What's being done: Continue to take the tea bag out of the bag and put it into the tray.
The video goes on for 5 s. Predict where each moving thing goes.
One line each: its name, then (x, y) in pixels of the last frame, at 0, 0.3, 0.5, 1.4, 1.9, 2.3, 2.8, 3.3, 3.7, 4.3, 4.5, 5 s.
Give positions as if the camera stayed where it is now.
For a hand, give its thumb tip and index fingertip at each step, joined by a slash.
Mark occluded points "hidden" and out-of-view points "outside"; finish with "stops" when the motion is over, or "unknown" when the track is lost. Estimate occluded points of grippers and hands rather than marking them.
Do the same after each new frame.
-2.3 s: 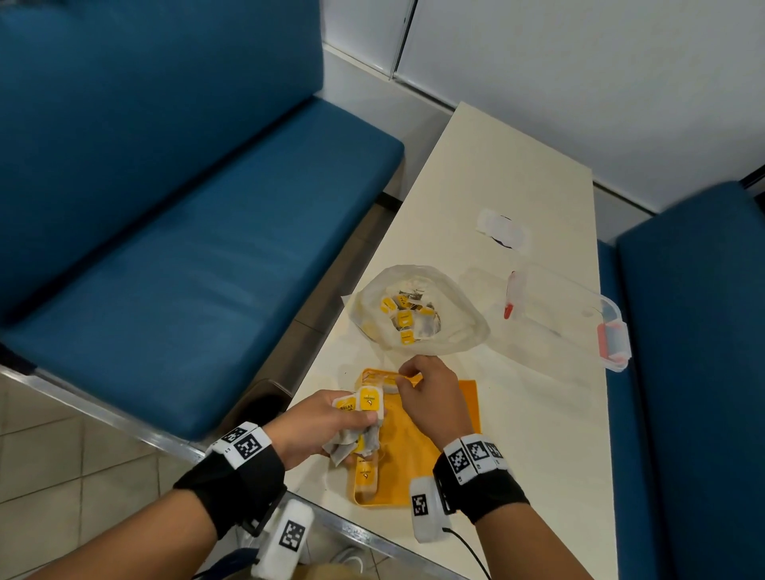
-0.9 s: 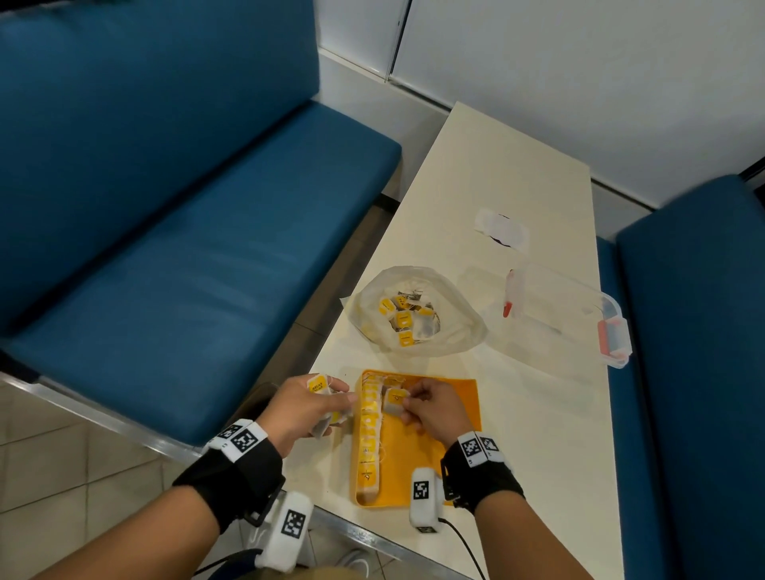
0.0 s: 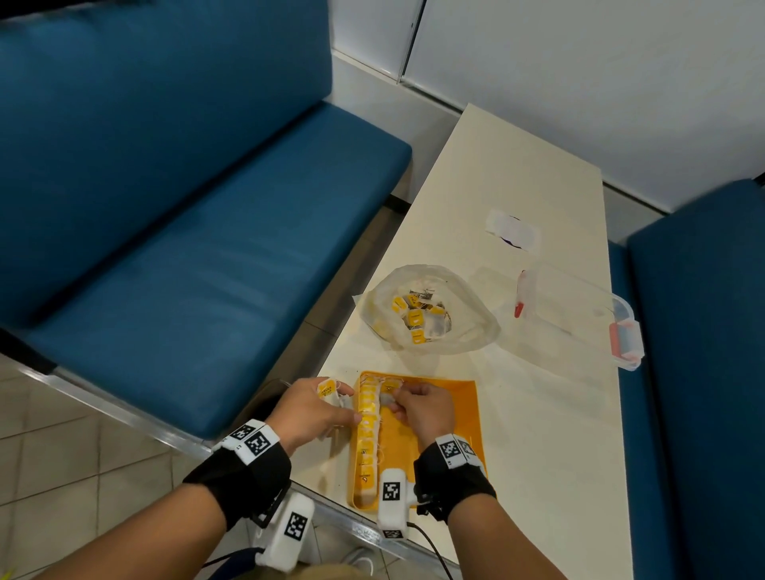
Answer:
bunch of yellow-tagged tea bags: (330, 396) (348, 401) (365, 416) (360, 409) (359, 409) (359, 412) (360, 413) (370, 423) (371, 428) (363, 427) stops
yellow-tagged tea bag: hidden hidden (359, 400) (411, 385) (395, 415) (390, 403) (390, 399) (390, 396) stops
yellow-tagged tea bag: hidden hidden hidden hidden hidden hidden hidden (367, 402) (375, 403) (405, 406) (399, 420) (390, 415)
left hand: (361, 421)/(352, 397) (364, 431)/(369, 404) (376, 449)/(376, 426) (378, 438)/(383, 408) (378, 437)/(384, 408) (377, 439)/(383, 411) (375, 442)/(382, 412) (383, 458)/(395, 395) (383, 460)/(398, 410) (379, 454)/(389, 411) (380, 452)/(390, 411) (384, 443)/(391, 402)
right hand: (397, 391)/(398, 393) (392, 381)/(391, 374) (363, 397)/(361, 385) (421, 378)/(427, 378) (401, 417)/(403, 412) (395, 406)/(399, 402) (395, 402)/(397, 396) (375, 408)/(371, 393) (385, 402)/(387, 398) (418, 400)/(420, 401) (409, 412)/(411, 411) (397, 407)/(399, 406)

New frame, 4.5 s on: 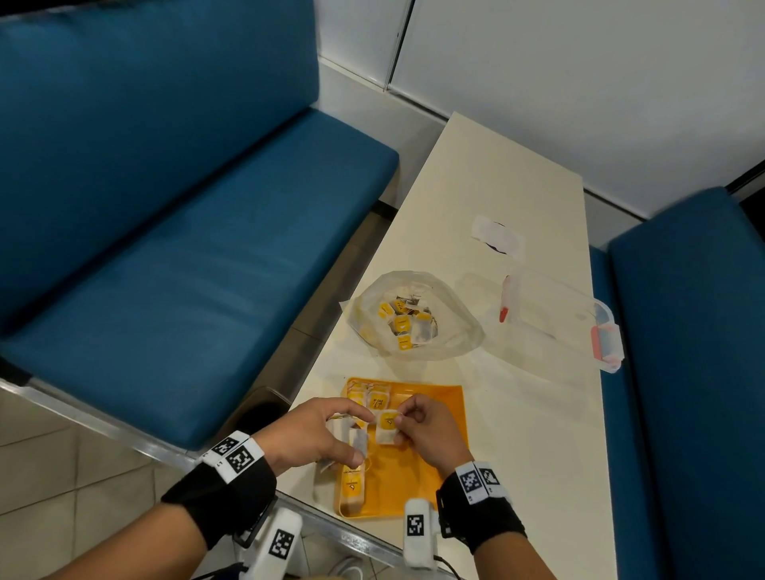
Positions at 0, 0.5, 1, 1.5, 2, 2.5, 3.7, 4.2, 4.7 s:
bunch of yellow-tagged tea bags: (350, 433) (349, 434) (348, 434) (347, 432) (335, 411) (338, 409) (338, 401) stops
yellow-tagged tea bag: (386, 426) (377, 422) (377, 419) (375, 412) hidden hidden (376, 402) stops
yellow-tagged tea bag: hidden hidden hidden hidden hidden (343, 389) (384, 428) (375, 420) (374, 420)
left hand: (367, 459)/(377, 417) (371, 450)/(378, 409) (368, 460)/(379, 419) (364, 456)/(374, 418) (332, 354)/(361, 385) (332, 353)/(368, 382) (333, 356)/(360, 380) stops
right hand: (397, 418)/(398, 417) (384, 413)/(386, 411) (385, 423)/(392, 417) (377, 425)/(379, 422) (344, 423)/(338, 396) (354, 396)/(345, 390) (395, 425)/(395, 423) (387, 421)/(384, 418) (385, 415)/(387, 407)

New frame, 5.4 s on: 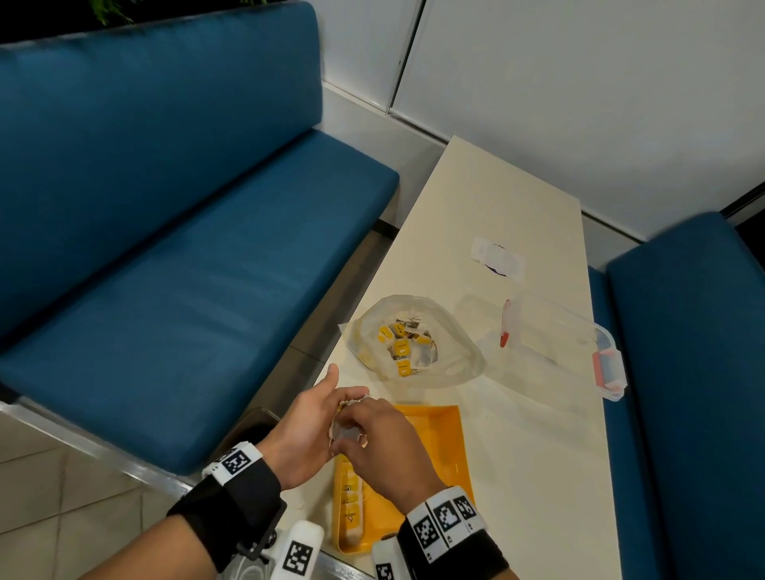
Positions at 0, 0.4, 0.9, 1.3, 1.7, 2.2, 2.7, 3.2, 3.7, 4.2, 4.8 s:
bunch of yellow-tagged tea bags: (345, 431) (354, 431) (341, 409) (337, 412) (339, 414) (339, 414) (339, 418) (335, 430) (337, 426) (329, 434) (329, 435)
yellow-tagged tea bag: hidden hidden (373, 409) (390, 414) (385, 462) (373, 458) hidden hidden hidden (374, 461) (374, 461)
yellow-tagged tea bag: hidden hidden hidden hidden hidden hidden hidden hidden (351, 424) (395, 432) (380, 488)
left hand: (336, 367)/(369, 396) (338, 367)/(374, 395) (342, 378)/(361, 391) (339, 385)/(357, 393) (340, 388)/(357, 397) (340, 386)/(358, 397) (337, 385)/(360, 400) (345, 393)/(363, 415) (343, 396)/(360, 409) (339, 409)/(350, 411) (348, 444)/(349, 424)
right hand: (331, 441)/(331, 421) (339, 437)/(336, 426) (381, 404)/(378, 403) (403, 407)/(399, 408) (393, 449)/(390, 453) (379, 445)/(378, 447) (359, 428)/(346, 405) (355, 439)/(348, 440) (360, 427)/(350, 421) (402, 436)/(411, 439) (392, 478)/(389, 476)

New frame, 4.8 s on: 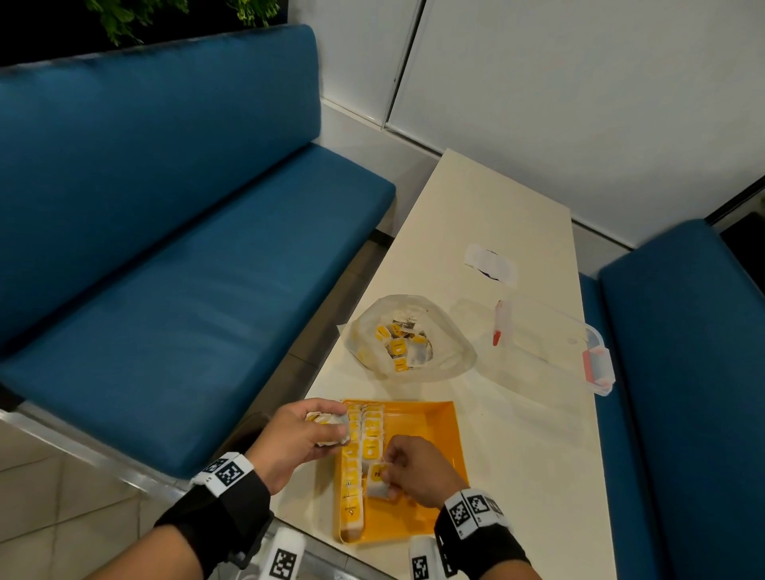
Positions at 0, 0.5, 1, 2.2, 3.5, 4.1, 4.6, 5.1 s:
bunch of yellow-tagged tea bags: (329, 426) (335, 434) (335, 428) (338, 410) hidden (322, 436) (339, 423) (337, 419)
yellow-tagged tea bag: (378, 478) (368, 465) (372, 462) (372, 462) (372, 462) hidden hidden hidden
yellow-tagged tea bag: hidden hidden hidden (356, 431) (384, 489) (370, 474) stops
left hand: (347, 434)/(348, 416) (341, 406)/(354, 415) (334, 432)/(354, 412) (358, 420)/(361, 403) (346, 438)/(331, 426) (349, 445)/(338, 428) (331, 428)/(347, 399) (340, 408)/(362, 405)
right hand: (390, 470)/(387, 467) (376, 459)/(376, 458) (367, 430)/(372, 416) (355, 438)/(361, 423) (389, 487)/(394, 480) (376, 471)/(379, 465) (357, 415)/(355, 396) (355, 427)/(355, 414)

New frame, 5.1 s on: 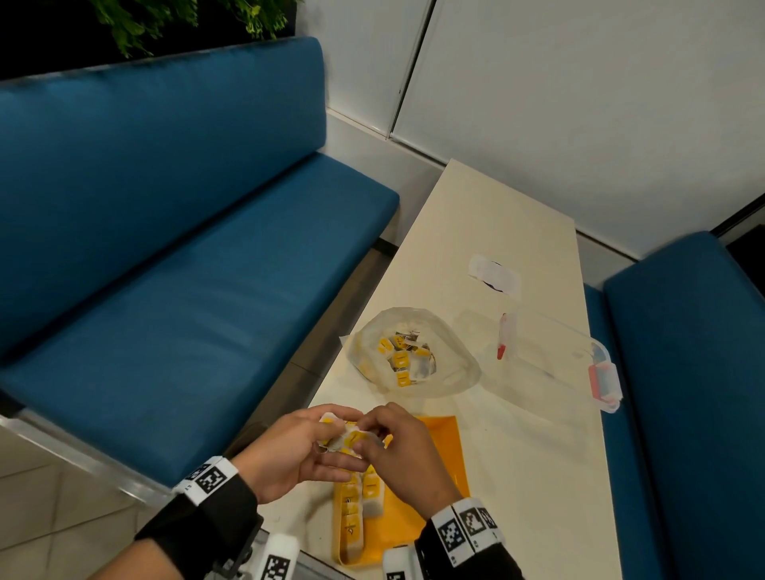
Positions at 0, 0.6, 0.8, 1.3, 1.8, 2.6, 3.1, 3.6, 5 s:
yellow-tagged tea bag: (355, 440) (378, 425) (372, 430) (383, 470) (375, 515) (373, 506) (372, 499) (375, 499) hidden
yellow-tagged tea bag: hidden hidden hidden hidden hidden hidden hidden (352, 432) (375, 518)
left hand: (342, 424)/(364, 421) (371, 436)/(368, 433) (368, 434)/(364, 435) (351, 433)/(340, 413) (355, 446)/(355, 415) (356, 443)/(356, 413) (356, 450)/(351, 409) (356, 444)/(377, 404) (352, 454)/(354, 415)
right hand: (356, 444)/(356, 431) (374, 425)/(384, 425) (375, 427)/(379, 425) (388, 462)/(394, 462) (377, 511)/(382, 504) (371, 517)/(390, 491) (361, 512)/(374, 500) (351, 437)/(343, 426) (378, 515)/(380, 509)

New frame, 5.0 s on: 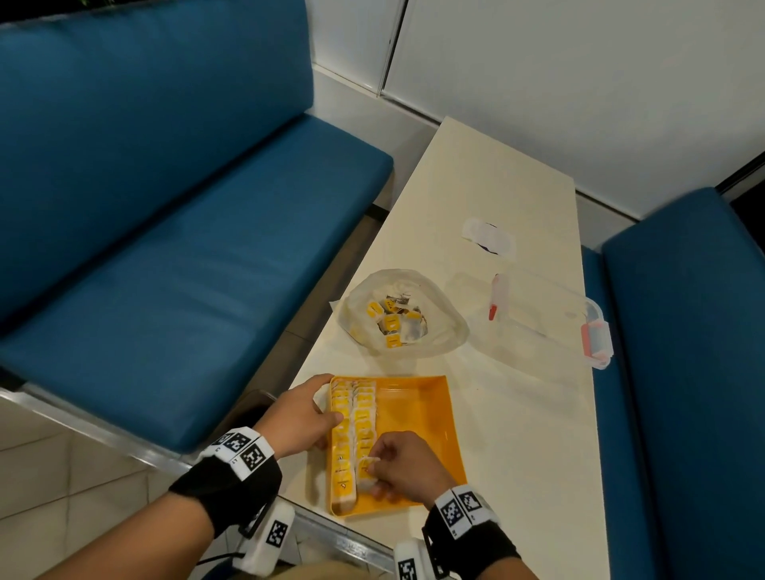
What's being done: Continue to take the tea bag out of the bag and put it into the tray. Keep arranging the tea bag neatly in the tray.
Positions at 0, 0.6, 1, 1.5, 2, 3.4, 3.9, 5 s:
clear plastic bag of tea bags: (402, 313) (402, 313) (408, 311) (421, 314) (417, 317) stops
bunch of yellow-tagged tea bags: hidden hidden hidden hidden hidden (380, 342) (355, 372) (319, 393)
yellow-tagged tea bag: hidden hidden hidden hidden hidden hidden (394, 369) (380, 378)
left hand: (342, 414)/(344, 377) (342, 377)/(335, 357) (391, 323)/(406, 307) (400, 346)/(421, 323) (418, 335)/(414, 338) (385, 333)/(393, 316) (361, 358)/(374, 346) (337, 384)/(344, 367)
right hand: (369, 469)/(371, 464) (383, 424)/(397, 423) (449, 324)/(447, 322) (460, 323)/(454, 321) (456, 324)/(449, 319) (419, 364)/(420, 326) (382, 373)/(380, 371) (384, 381)/(386, 378)

